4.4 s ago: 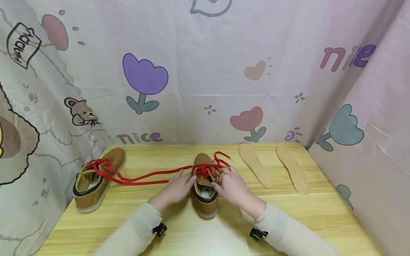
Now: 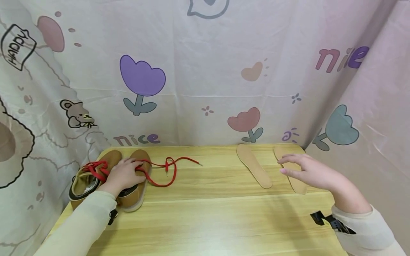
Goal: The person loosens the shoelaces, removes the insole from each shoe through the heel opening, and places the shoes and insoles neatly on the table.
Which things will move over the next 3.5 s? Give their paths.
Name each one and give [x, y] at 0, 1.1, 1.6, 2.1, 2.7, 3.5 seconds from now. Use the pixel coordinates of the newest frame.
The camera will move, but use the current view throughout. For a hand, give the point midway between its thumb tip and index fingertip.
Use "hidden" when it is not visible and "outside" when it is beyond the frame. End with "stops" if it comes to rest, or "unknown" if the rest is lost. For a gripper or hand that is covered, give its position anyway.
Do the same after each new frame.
left hand: [138, 171] [133, 171] [141, 166] [148, 166] [161, 164] [185, 159]
right hand: [278, 169] [284, 166] [279, 162] [267, 157] [253, 154] [239, 151]

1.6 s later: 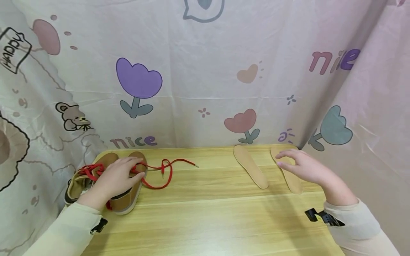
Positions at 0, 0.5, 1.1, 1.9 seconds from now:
left hand: [138, 168] [145, 168] [158, 166] [182, 161]
right hand: [274, 162] [263, 157] [250, 154] [235, 151]

